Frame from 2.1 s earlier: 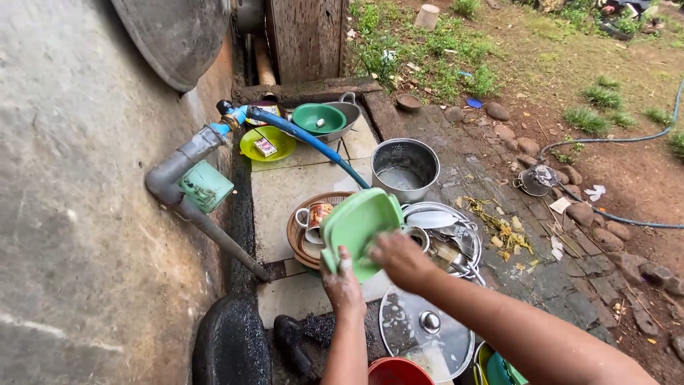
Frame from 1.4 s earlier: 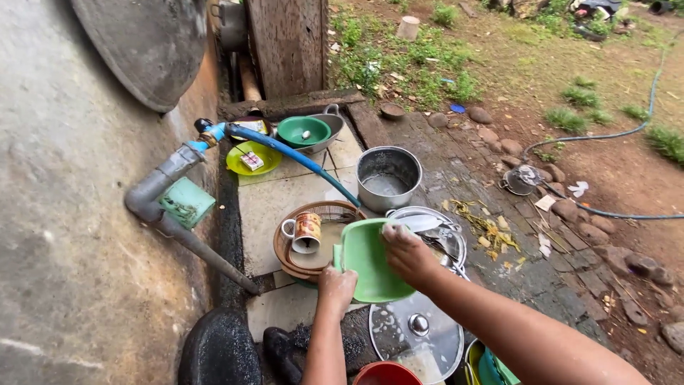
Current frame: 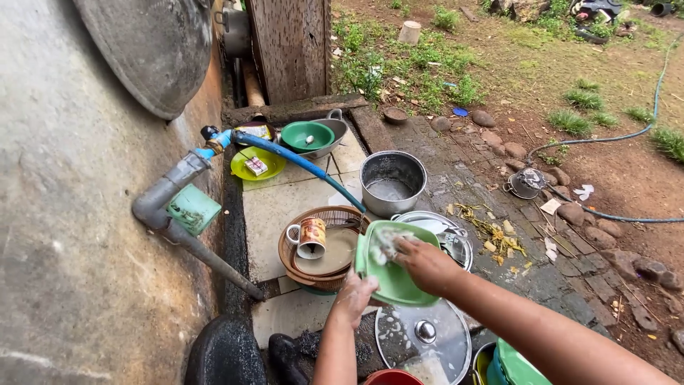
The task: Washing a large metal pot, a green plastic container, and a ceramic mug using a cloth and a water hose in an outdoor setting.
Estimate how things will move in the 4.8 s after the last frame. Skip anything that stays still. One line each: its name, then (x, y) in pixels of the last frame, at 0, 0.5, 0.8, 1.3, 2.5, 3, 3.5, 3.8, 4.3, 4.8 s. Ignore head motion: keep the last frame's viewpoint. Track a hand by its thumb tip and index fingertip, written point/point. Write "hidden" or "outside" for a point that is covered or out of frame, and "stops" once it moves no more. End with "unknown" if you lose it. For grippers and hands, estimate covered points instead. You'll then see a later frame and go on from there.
light green square plastic container: (398, 264) (390, 249) (392, 254) (404, 286) (379, 261) (396, 251) (413, 194) (390, 184) (385, 188) (385, 188)
patterned ceramic mug: (311, 237) (311, 237) (311, 237) (311, 237) (311, 237) (311, 237) (311, 237) (311, 237) (309, 240) (358, 231)
soapy grey washing cloth: (386, 246) (382, 282) (392, 284) (381, 237) (410, 229) (435, 244) (443, 180) (414, 193) (438, 229) (423, 234)
left hand: (377, 289)/(365, 266) (373, 267)/(352, 247) (367, 259)/(366, 263) (373, 274)/(369, 261) (356, 279)/(345, 252) (398, 287)/(375, 273) (370, 296)/(369, 289) (355, 277)/(355, 276) (298, 244)/(293, 232) (345, 226)/(341, 223)
right hand: (404, 269)/(390, 259) (383, 281)/(381, 274) (397, 285)/(398, 284) (381, 251)/(380, 237) (406, 250)/(414, 226) (431, 250)/(430, 243) (437, 186)/(456, 184) (410, 194)/(418, 192) (429, 231)/(438, 225) (412, 236)/(420, 230)

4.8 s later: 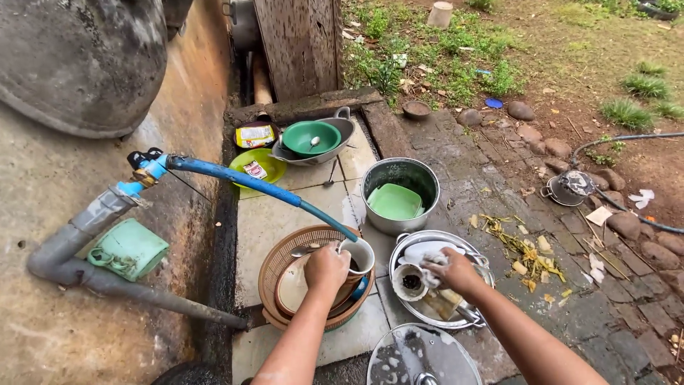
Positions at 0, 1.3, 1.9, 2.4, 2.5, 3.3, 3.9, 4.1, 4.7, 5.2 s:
patterned ceramic mug: (356, 259) (353, 245) (344, 242) (356, 250) (368, 247) (344, 244) (353, 244) (379, 249) (340, 259) (361, 247)
soapy grey washing cloth: (433, 267) (417, 283) (424, 287) (423, 294) (426, 293) (426, 305) stops
left hand: (340, 252)/(338, 247) (330, 257)/(336, 253) (335, 248)/(327, 249) (332, 257)/(340, 261) (350, 257)/(363, 264) (338, 255)/(327, 240) (333, 258)/(344, 255) (361, 262)/(374, 263) (325, 256)/(321, 243) (348, 246)/(344, 235)
right hand: (419, 270)/(430, 260) (401, 296)/(418, 288) (414, 299)/(427, 286) (416, 302)/(427, 289) (418, 301)/(430, 289) (417, 313)/(428, 303) (410, 316)/(418, 302) (413, 315)/(418, 300) stops

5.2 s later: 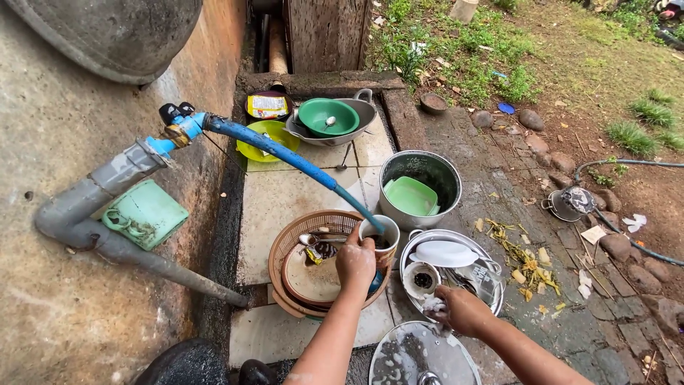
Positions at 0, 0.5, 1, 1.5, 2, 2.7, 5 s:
patterned ceramic mug: (379, 240) (383, 235) (380, 234) (366, 235) (375, 251) (387, 239) (354, 282)
left hand: (366, 238)/(361, 225) (364, 241)/(360, 220) (361, 253)/(378, 246) (352, 241)/(345, 225) (357, 245)/(352, 231) (355, 244)/(370, 251) (354, 293)/(358, 299)
right hand: (427, 316)/(433, 303) (424, 315)/(431, 300) (427, 315)/(432, 301) (426, 313)/(436, 303) (430, 317)/(436, 303) (433, 315)/(438, 304) (366, 317)/(353, 287)

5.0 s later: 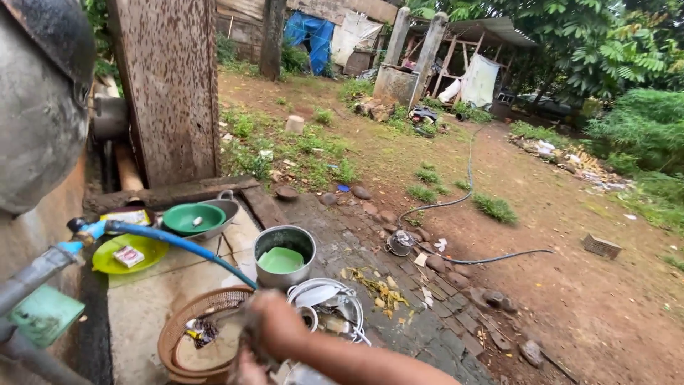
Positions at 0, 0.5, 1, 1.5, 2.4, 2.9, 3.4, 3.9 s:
patterned ceramic mug: (248, 334) (245, 330) (242, 325) (249, 316) (246, 346) (231, 354) (217, 361) (248, 346)
soapy grey washing cloth: hidden (238, 342) (236, 344) (242, 324) (275, 332) (205, 366) (241, 376) (291, 323)
left hand: (250, 341)/(255, 348) (235, 346)/(237, 344) (218, 347)/(236, 341) (229, 340)/(242, 352) (203, 354)/(224, 341) (204, 363)/(218, 349) (205, 368)/(220, 353) (206, 356)/(216, 358)
right hand: (257, 331)/(243, 313) (231, 342)/(229, 340) (247, 338)/(222, 341) (248, 342)/(231, 328) (255, 313)/(243, 307) (217, 371)/(196, 350) (247, 317)/(218, 339) (276, 297)/(277, 313)

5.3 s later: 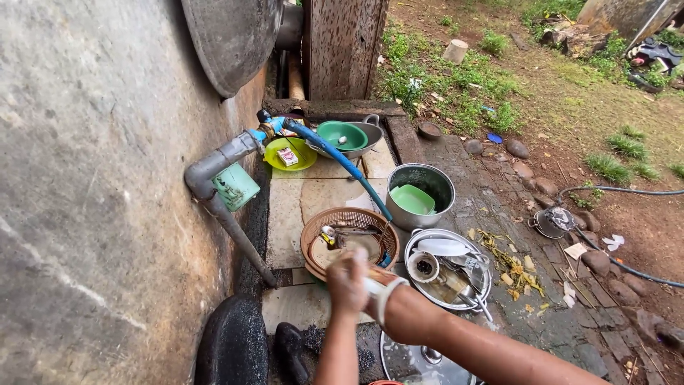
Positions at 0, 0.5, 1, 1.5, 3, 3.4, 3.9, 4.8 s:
patterned ceramic mug: (379, 291) (365, 276) (355, 275) (364, 273) (363, 260) (365, 258) (364, 255) (373, 253)
soapy grey washing cloth: hidden (420, 242) (420, 249) (383, 233) (391, 243) (395, 231) stops
left hand: (360, 250)/(369, 275) (310, 261)/(317, 271) (328, 266)/(333, 267) (335, 260)/(338, 263) (334, 256)/(342, 258) (335, 254)/(342, 255) (345, 249)/(349, 248) (353, 253)/(353, 252)
right hand: (367, 310)/(356, 304) (396, 255)/(408, 233) (414, 255)/(413, 242) (377, 230)/(376, 222) (392, 248)/(389, 232) (388, 229)/(387, 231) (401, 217)/(398, 225) (385, 222)/(377, 223)

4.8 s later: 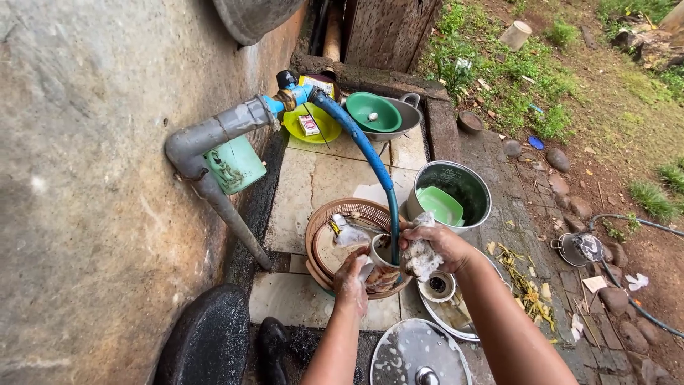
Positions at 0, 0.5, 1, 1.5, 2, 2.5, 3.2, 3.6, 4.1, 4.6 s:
patterned ceramic mug: (385, 263) (433, 286) (388, 267) (359, 265) (376, 262) (378, 264) (380, 263) (381, 263) (406, 252) (414, 257)
soapy grey washing cloth: (422, 252) (433, 243) (431, 228) (408, 251) (429, 250) (425, 248) (422, 247) (423, 243) (442, 246) (448, 247)
left hand: (363, 258)/(363, 256) (387, 275)/(419, 285) (375, 254)/(377, 273) (358, 256)/(345, 251) (373, 253)/(365, 244) (372, 253)/(364, 243) (373, 253)/(364, 243) (374, 255)/(364, 244) (400, 252)/(391, 243) (397, 254)/(395, 245)
right hand: (408, 235)/(399, 233) (414, 231)/(409, 234) (417, 225)/(416, 216) (399, 258)/(398, 250) (415, 259)/(416, 241) (404, 260)/(405, 249) (408, 249)/(412, 239) (406, 248)/(410, 238) (431, 248)/(432, 241) (430, 251)/(428, 236)

